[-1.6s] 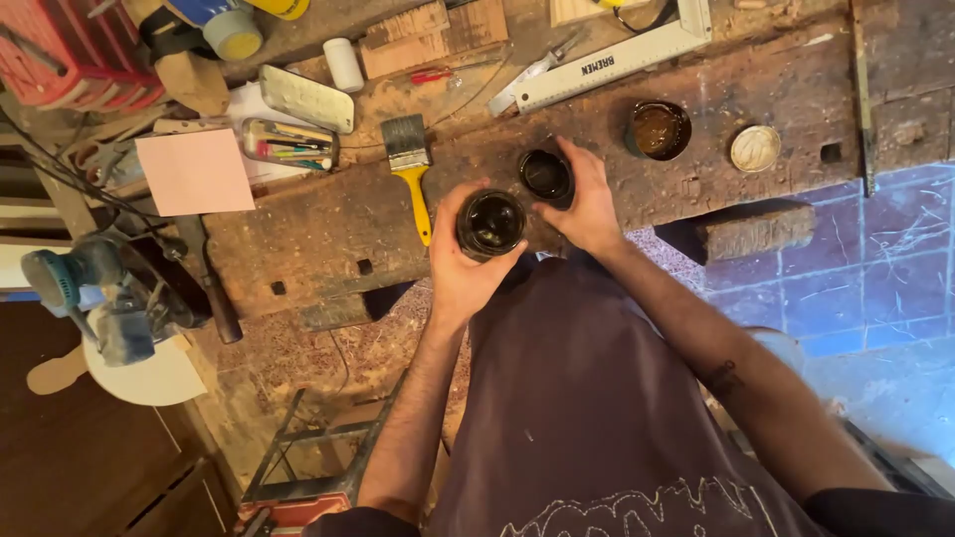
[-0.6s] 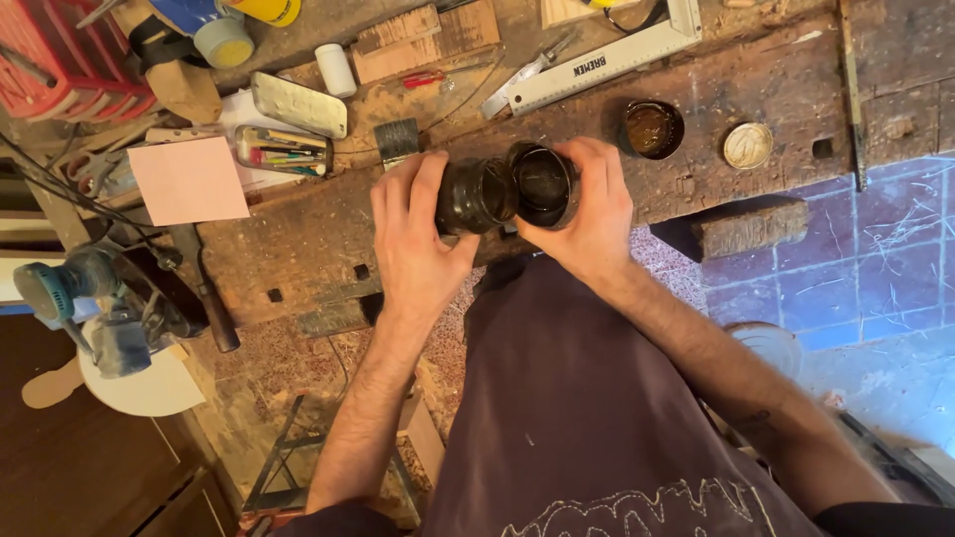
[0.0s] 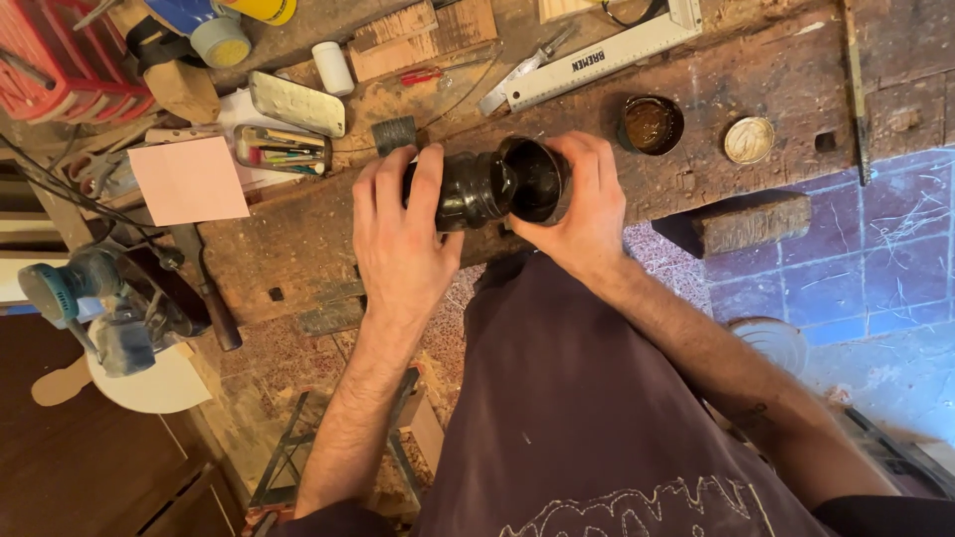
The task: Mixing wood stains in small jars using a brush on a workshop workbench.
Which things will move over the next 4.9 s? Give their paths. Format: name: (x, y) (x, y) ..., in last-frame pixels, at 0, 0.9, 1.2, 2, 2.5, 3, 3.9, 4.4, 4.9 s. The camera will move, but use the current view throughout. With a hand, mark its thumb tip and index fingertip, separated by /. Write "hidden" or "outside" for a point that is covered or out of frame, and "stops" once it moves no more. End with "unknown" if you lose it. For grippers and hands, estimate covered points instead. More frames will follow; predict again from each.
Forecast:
glass jar of dark stain: (463, 189) (460, 195) (457, 197) (452, 225) (362, 242) (338, 228) stops
yellow-handled paintbrush: (397, 146) (397, 146) (397, 146) (397, 146) (397, 146) (397, 146) (406, 173) (474, 187) (516, 182)
left hand: (449, 208)/(436, 148) (447, 214)/(434, 157) (440, 220)/(431, 159) (482, 245)/(417, 189) (391, 250)/(311, 231) (360, 227)/(293, 225) (421, 204)/(397, 197) (460, 222)/(455, 200) (497, 206)/(496, 191)
right hand: (517, 201)/(549, 141) (513, 208)/(547, 147) (511, 209)/(541, 150) (496, 212)/(529, 147) (502, 203)/(522, 150) (501, 217)/(534, 157) (524, 213)/(549, 163) (527, 198)/(546, 142) (538, 199)/(554, 138)

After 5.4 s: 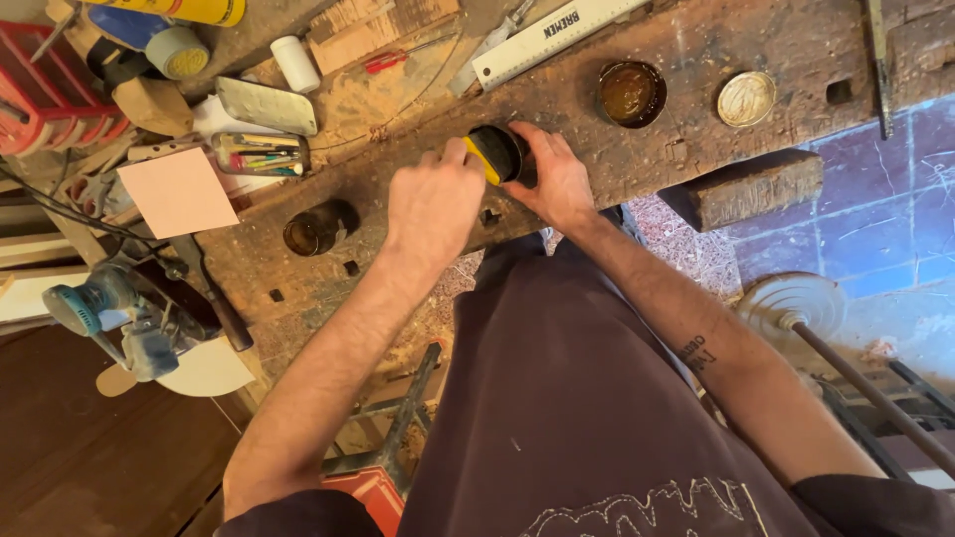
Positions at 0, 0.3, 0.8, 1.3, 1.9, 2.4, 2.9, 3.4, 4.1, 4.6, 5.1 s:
yellow-handled paintbrush: (482, 158) (490, 159) (498, 159) hidden hidden (501, 167) (495, 168) (489, 169) (507, 163) stops
left hand: (464, 181)/(468, 174) (472, 170)/(480, 167) (481, 165)/(484, 161) (503, 156)/(501, 161) (503, 155)/(502, 165) (479, 169)/(490, 157) (508, 151)/(515, 139) (471, 171)/(478, 164) (490, 164)/(493, 162) (483, 166)/(484, 177) (510, 158)/(514, 165)

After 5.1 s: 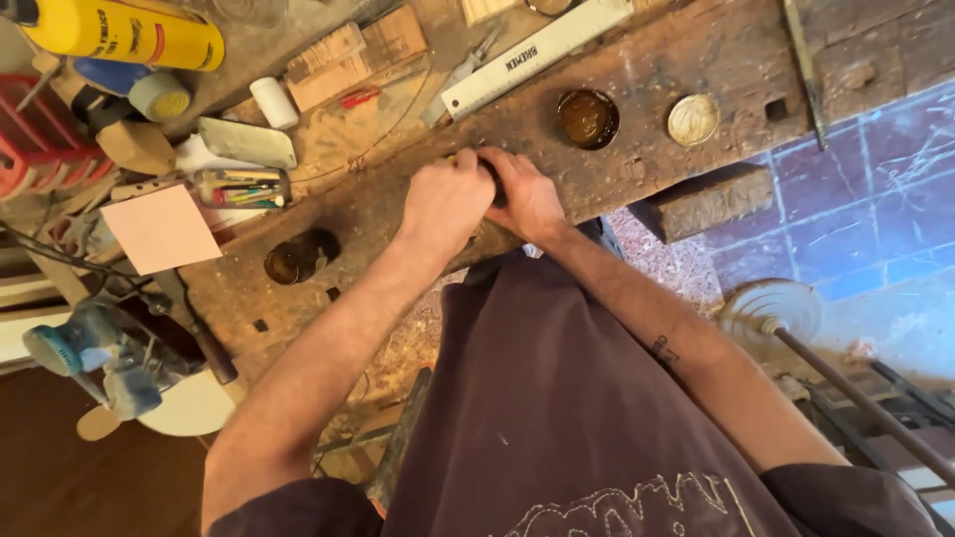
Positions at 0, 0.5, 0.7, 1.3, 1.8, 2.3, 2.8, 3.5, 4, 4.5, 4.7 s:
glass jar of dark stain: (300, 257) (300, 257) (300, 257) (300, 257) (293, 259) (339, 257) (340, 259) (317, 263) (279, 271) (283, 263) (283, 263)
yellow-handled paintbrush: (466, 188) (462, 190) (452, 184) (444, 186) stops
gold jar lid: (692, 119) (692, 119) (692, 119) (668, 116) (638, 227) (515, 248) (307, 269) (298, 263) (260, 273) stops
left hand: (468, 179)/(473, 185) (422, 202)/(430, 186) (439, 209)/(427, 185) (333, 310)/(346, 314) (287, 273)/(235, 278) (338, 282)/(267, 269) (334, 299)/(268, 282) (315, 282)/(260, 274) (282, 284)/(231, 287) (309, 314)/(289, 312) (314, 322)/(290, 291)
right hand: (475, 211)/(478, 151) (467, 212)/(469, 148) (477, 215)/(479, 145) (617, 149)/(623, 88) (597, 223)/(610, 231) (472, 241)/(493, 243) (267, 295)/(250, 273) (285, 310)/(263, 248) (323, 317)/(301, 279) (326, 317)/(302, 290) (342, 265)/(340, 275)

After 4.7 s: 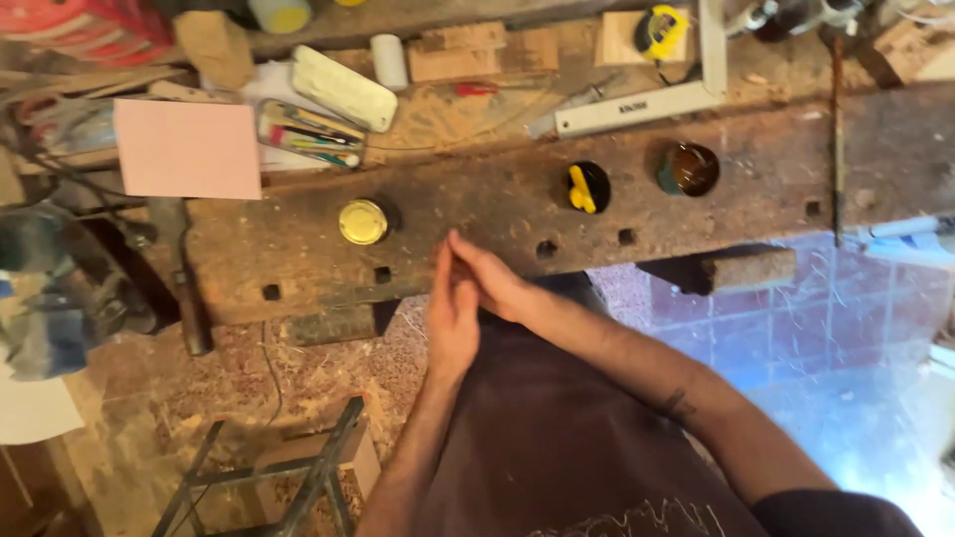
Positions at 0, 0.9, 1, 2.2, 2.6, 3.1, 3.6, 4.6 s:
left hand: (466, 280)/(443, 242) (590, 233)/(561, 177) (621, 211)/(610, 172) (665, 174)/(654, 167) (662, 181)/(661, 166) (656, 181)/(637, 176) (664, 180)/(664, 164) (673, 174)/(658, 168)
right hand: (454, 238)/(437, 250) (592, 252)/(591, 240) (609, 239)/(631, 204) (608, 214)/(627, 155) stops

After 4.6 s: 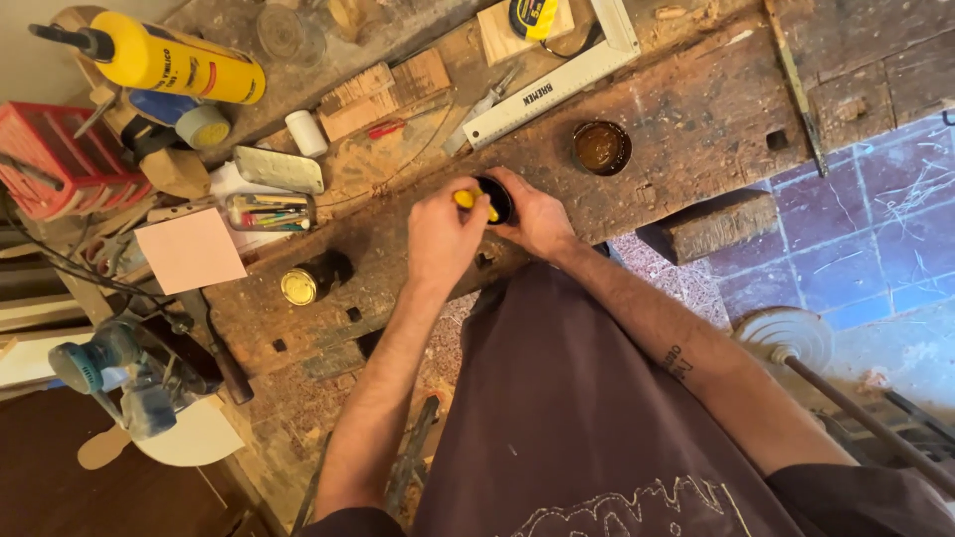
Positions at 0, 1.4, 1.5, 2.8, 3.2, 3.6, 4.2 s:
yellow-handled paintbrush: (482, 203) (449, 213) (448, 217) (451, 213) (443, 193) (438, 194) (433, 197)
left hand: (485, 196)/(478, 191) (441, 230)/(438, 213) (437, 235)/(432, 219) (431, 218)/(428, 210) (421, 184)/(422, 185) (416, 190)/(418, 187) (411, 197)/(412, 194)

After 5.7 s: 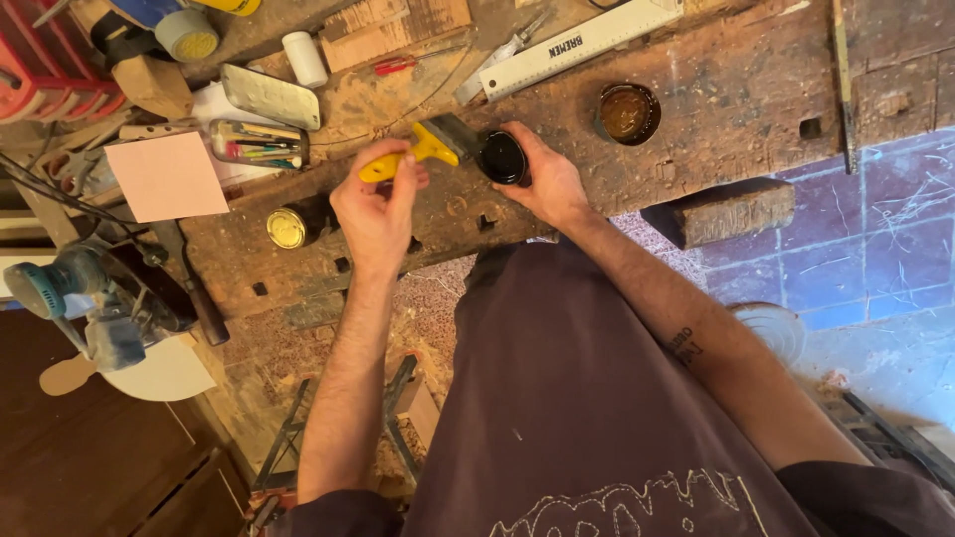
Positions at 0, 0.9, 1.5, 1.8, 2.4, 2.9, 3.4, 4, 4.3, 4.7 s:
yellow-handled paintbrush: (433, 146) (426, 135) (448, 152) (421, 132) (438, 138) (462, 159) (434, 132) (444, 137) (447, 144) (436, 134)
left hand: (407, 156)/(408, 146) (403, 149)/(403, 136) (423, 167)/(421, 153) (402, 152)/(400, 136) (413, 155)/(411, 140) (444, 174)/(441, 163) (409, 143)/(410, 133) (422, 151)/(421, 139) (423, 158)/(423, 145) (414, 148)/(415, 135)

